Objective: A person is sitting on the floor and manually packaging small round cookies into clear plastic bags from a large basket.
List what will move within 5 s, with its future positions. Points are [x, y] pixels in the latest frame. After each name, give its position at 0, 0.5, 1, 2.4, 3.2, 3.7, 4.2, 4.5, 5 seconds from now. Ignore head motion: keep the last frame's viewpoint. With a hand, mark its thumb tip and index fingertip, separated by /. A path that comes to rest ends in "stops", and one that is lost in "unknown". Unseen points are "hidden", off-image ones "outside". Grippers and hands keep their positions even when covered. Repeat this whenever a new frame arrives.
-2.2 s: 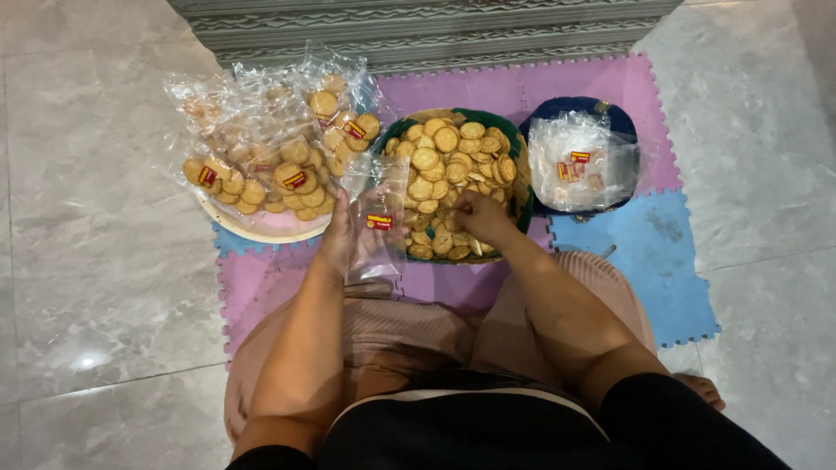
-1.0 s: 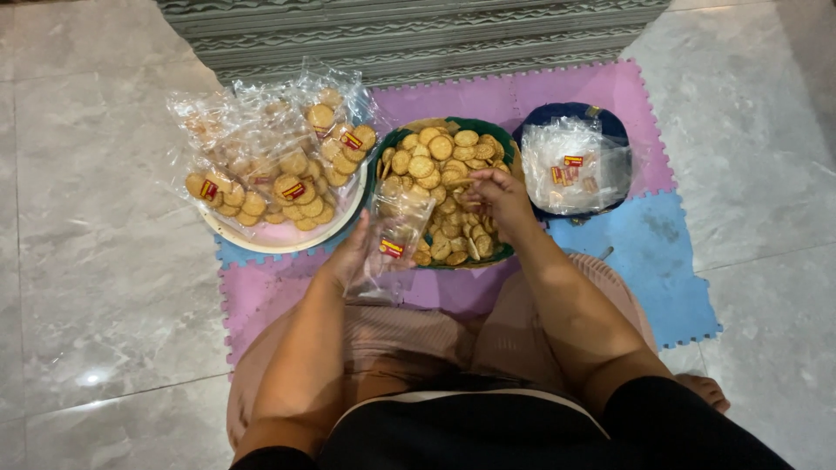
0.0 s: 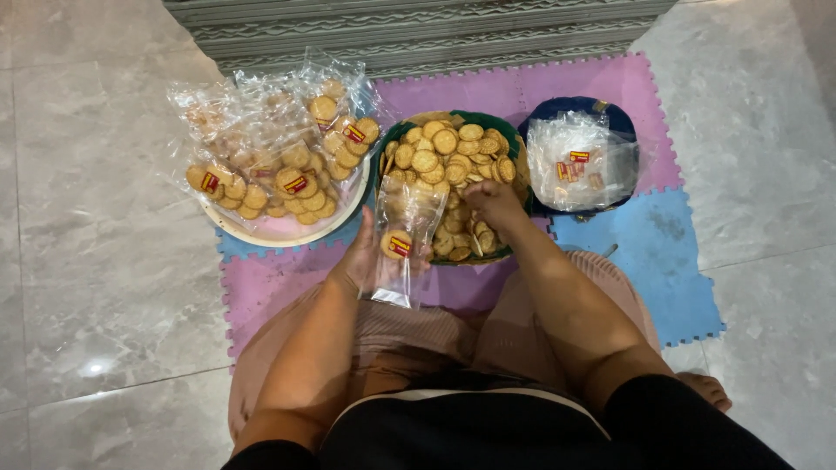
clear plastic bag with red label: [402, 243] [396, 239] [402, 248] [422, 205] [424, 205] [422, 201] [429, 214] [438, 243] [428, 250]
round golden cookie: [395, 244] [388, 242] [394, 250] [396, 209] [391, 200] [391, 195] [399, 206] [414, 261] [409, 275]
round golden cookie: hidden [458, 190] [466, 176] [443, 205] [418, 214] [415, 214] [416, 228] [439, 266] [434, 276]
left hand: [360, 196]/[410, 225] [350, 200]/[403, 221] [363, 202]/[420, 223] [393, 224]/[392, 216] [390, 217]/[393, 216] [382, 211]/[389, 213] [386, 210]/[396, 223] [396, 226]/[427, 230] [434, 273]/[435, 260]
right hand: [469, 194]/[467, 191] [464, 197]/[465, 189] [477, 177]/[476, 172] [453, 211]/[452, 188] [442, 227]/[437, 204] [443, 228]/[437, 204] [457, 239]/[439, 217] [459, 260]/[452, 251] [439, 248]/[450, 238]

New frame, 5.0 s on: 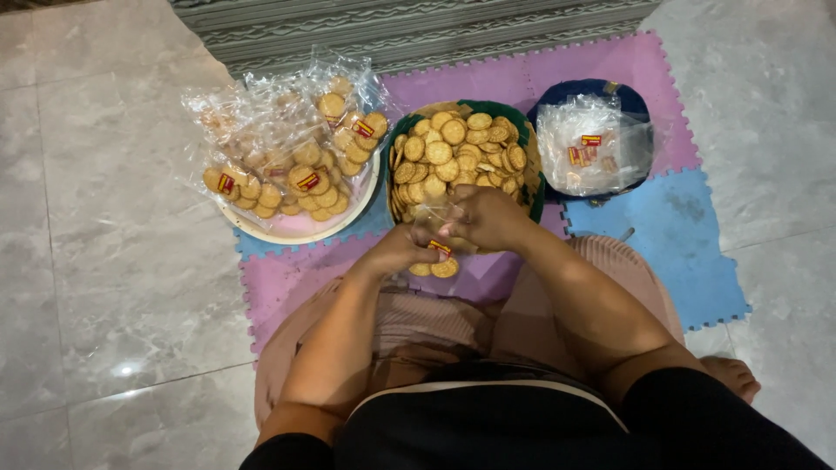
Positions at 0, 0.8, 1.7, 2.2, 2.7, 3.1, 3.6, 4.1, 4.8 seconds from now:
clear plastic bag with red label: [438, 240] [439, 195] [443, 236] [447, 203] [422, 173] [414, 172] [413, 178] [408, 176] [421, 192]
round golden cookie: [419, 266] [393, 197] [423, 266] [405, 218] [375, 195] [367, 194] [368, 195] [359, 192] [370, 200]
round golden cookie: [444, 266] [412, 215] [446, 264] [423, 235] [394, 213] [386, 211] [384, 216] [375, 214] [381, 222]
round golden cookie: hidden hidden hidden hidden hidden hidden hidden [489, 180] [489, 160]
left hand: [444, 264]/[445, 250] [411, 218]/[413, 201] [448, 263]/[446, 223] [416, 226]/[412, 194] [382, 202]/[381, 187] [375, 201]/[374, 187] [375, 201]/[375, 187] [363, 200]/[366, 192] [374, 204]/[374, 197]
right hand: [448, 238]/[459, 227] [459, 202]/[460, 194] [463, 241]/[469, 237] [476, 197]/[481, 193] [498, 186]/[500, 180] [491, 223]/[490, 224] [491, 223]/[495, 214] [505, 177]/[486, 165] [495, 161]/[507, 146]

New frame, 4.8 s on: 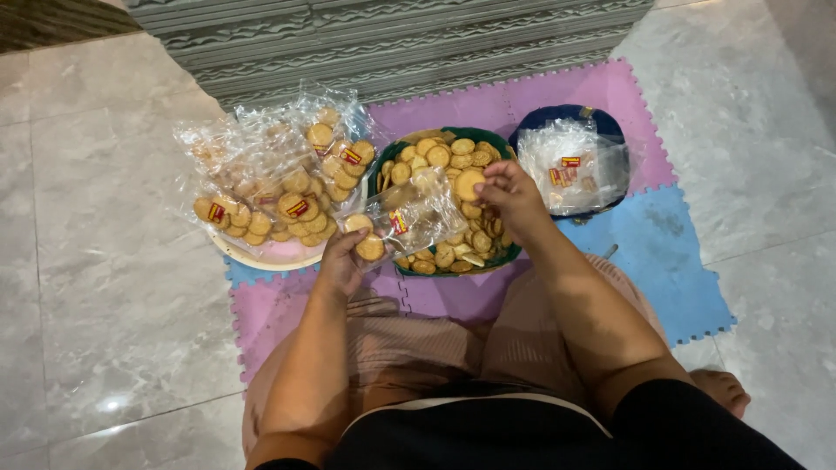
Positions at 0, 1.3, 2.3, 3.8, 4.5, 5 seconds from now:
clear plastic bag with red label: [408, 217] [414, 229] [413, 222] [414, 234] stops
round golden cookie: [358, 226] [369, 232] [368, 233] [374, 236] stops
round golden cookie: [370, 247] [383, 252] [385, 253] [389, 259] [391, 255] [396, 257]
round golden cookie: [470, 185] [400, 231] [395, 226] [404, 231] [406, 231] [411, 233]
left hand: [362, 230]/[362, 223] [377, 231]/[380, 224] [393, 247]/[374, 228] [396, 249]/[384, 233] [376, 227]/[386, 231] [383, 232]/[391, 232]
right hand: [476, 186]/[487, 172] [427, 247]/[423, 229] [447, 207]/[452, 200] [427, 247]/[423, 221] [419, 240]/[422, 226] [422, 235]/[425, 223]

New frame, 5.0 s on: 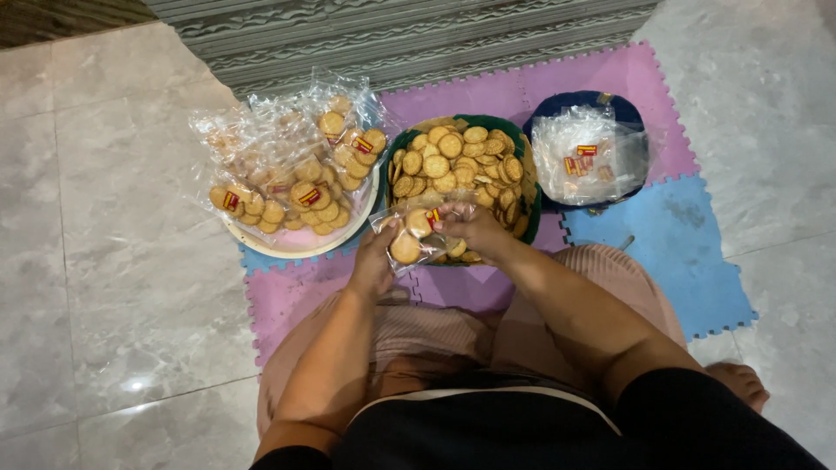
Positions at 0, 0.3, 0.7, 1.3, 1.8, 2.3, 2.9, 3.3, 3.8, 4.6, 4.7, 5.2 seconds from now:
clear plastic bag with red label: [426, 225] [428, 220] [425, 222] [386, 193] [389, 192] [389, 194] [398, 198] [407, 206] [416, 217] [417, 223] [420, 223] [423, 225]
round golden cookie: [389, 226] [387, 226] [384, 229] [348, 219] [348, 218] [348, 219] [352, 220] [359, 224] [367, 226] [371, 229] stops
round golden cookie: [405, 248] [405, 248] [403, 249] [370, 234] [372, 234] [371, 235] [373, 239] [378, 243] [385, 248] [386, 252] stops
round golden cookie: [419, 223] [415, 222] [407, 219] [366, 204] [367, 203] [367, 204] [374, 207] [382, 213] [391, 218] [395, 223] stops
round golden cookie: hidden hidden hidden hidden hidden hidden [476, 200] [487, 175] [469, 192] [444, 220] [443, 220] [429, 233]
left hand: [392, 222]/[399, 222] [394, 222]/[400, 224] [411, 235]/[402, 225] [364, 219]/[358, 211] [365, 217]/[361, 212] [366, 216]/[360, 210] [368, 224]/[359, 216] [379, 226]/[371, 215] [388, 231]/[380, 219] [392, 235]/[385, 223] [393, 237]/[385, 224] [397, 238]/[392, 225]
right hand: [431, 226]/[434, 213] [439, 228]/[438, 213] [450, 232]/[441, 215] [488, 204]/[485, 196] [473, 238]/[480, 239] [484, 220]/[495, 214] [481, 201]/[477, 181] [488, 179]/[500, 157] [471, 194]/[483, 174] [455, 229]/[454, 205] [454, 232]/[451, 204] [448, 238]/[443, 218]

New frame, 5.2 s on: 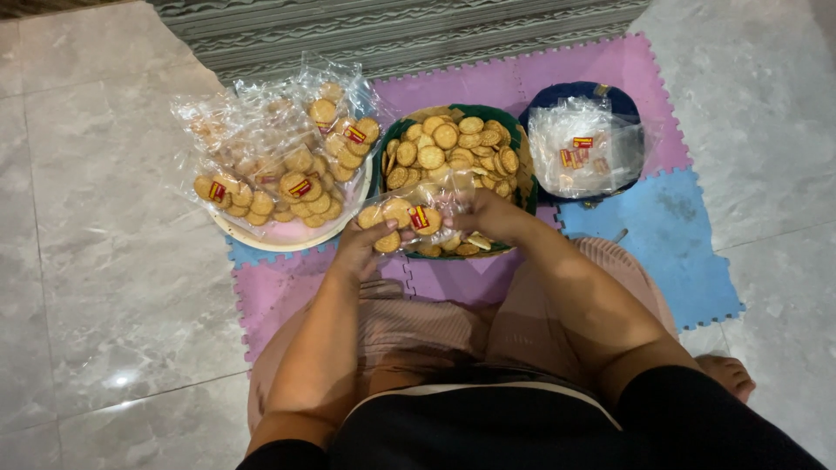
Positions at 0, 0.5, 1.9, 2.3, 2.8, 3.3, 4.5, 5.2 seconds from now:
clear plastic bag with red label: [419, 213] [422, 212] [420, 216] [398, 192] [383, 186] stops
round golden cookie: [371, 217] [375, 216] [373, 217] [345, 211] stops
round golden cookie: [387, 240] [390, 239] [387, 243] [367, 231] stops
round golden cookie: [397, 211] [399, 208] [398, 211] [368, 198] [355, 194] stops
round golden cookie: [426, 221] [416, 223] [409, 230] [383, 213] stops
left hand: [393, 225]/[387, 212] [395, 226]/[388, 212] [395, 230]/[386, 215] [367, 213]/[359, 202] stops
right hand: [446, 226]/[439, 205] [445, 219]/[439, 209] [453, 234]/[432, 213] [476, 181]/[474, 172] [507, 247]/[522, 246] [460, 238]/[455, 232] [442, 257]/[431, 232] [471, 243]/[478, 236]

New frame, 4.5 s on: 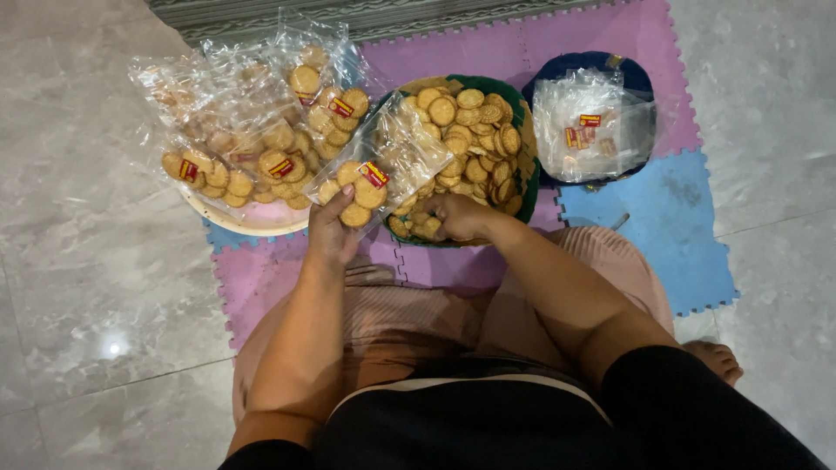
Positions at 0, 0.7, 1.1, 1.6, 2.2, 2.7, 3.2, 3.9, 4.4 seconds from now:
clear plastic bag with red label: [381, 167] [380, 167] [380, 164] [391, 173] [396, 181] [407, 192] [407, 193] [407, 207] [418, 201]
round golden cookie: [329, 192] [327, 192] [328, 188] [336, 194] [341, 195] [351, 196] [352, 198] [357, 200] [366, 202]
round golden cookie: [355, 213] [353, 214] [354, 210] [358, 216] [363, 220] [369, 224] [369, 226] [370, 230] [380, 232]
round golden cookie: [350, 175] [348, 176] [349, 171] [358, 179] [367, 184] [379, 189] [380, 191] [385, 196] [392, 195]
round golden cookie: [370, 192] [369, 193] [369, 189] [376, 197] [382, 202] [390, 209] [391, 211] [392, 219] [405, 218]
round golden cookie: hidden hidden [471, 186] [490, 152] [484, 139] [462, 163] [458, 172] [423, 207] [420, 193]
left hand: [348, 197]/[342, 180] [350, 196]/[343, 180] [348, 193]/[341, 178] [357, 196]/[349, 181] [365, 200]/[356, 183] [373, 206]/[364, 189] [373, 207]/[365, 191] [376, 213]/[371, 193] [390, 217]/[382, 198]
right hand: [436, 241]/[424, 213] [466, 226]/[473, 219] [479, 181]/[483, 184] [502, 149]/[497, 140] [498, 139]/[498, 128] [475, 158]/[477, 139] [467, 172]/[469, 157] [463, 227]/[450, 207] [450, 207]/[440, 185]

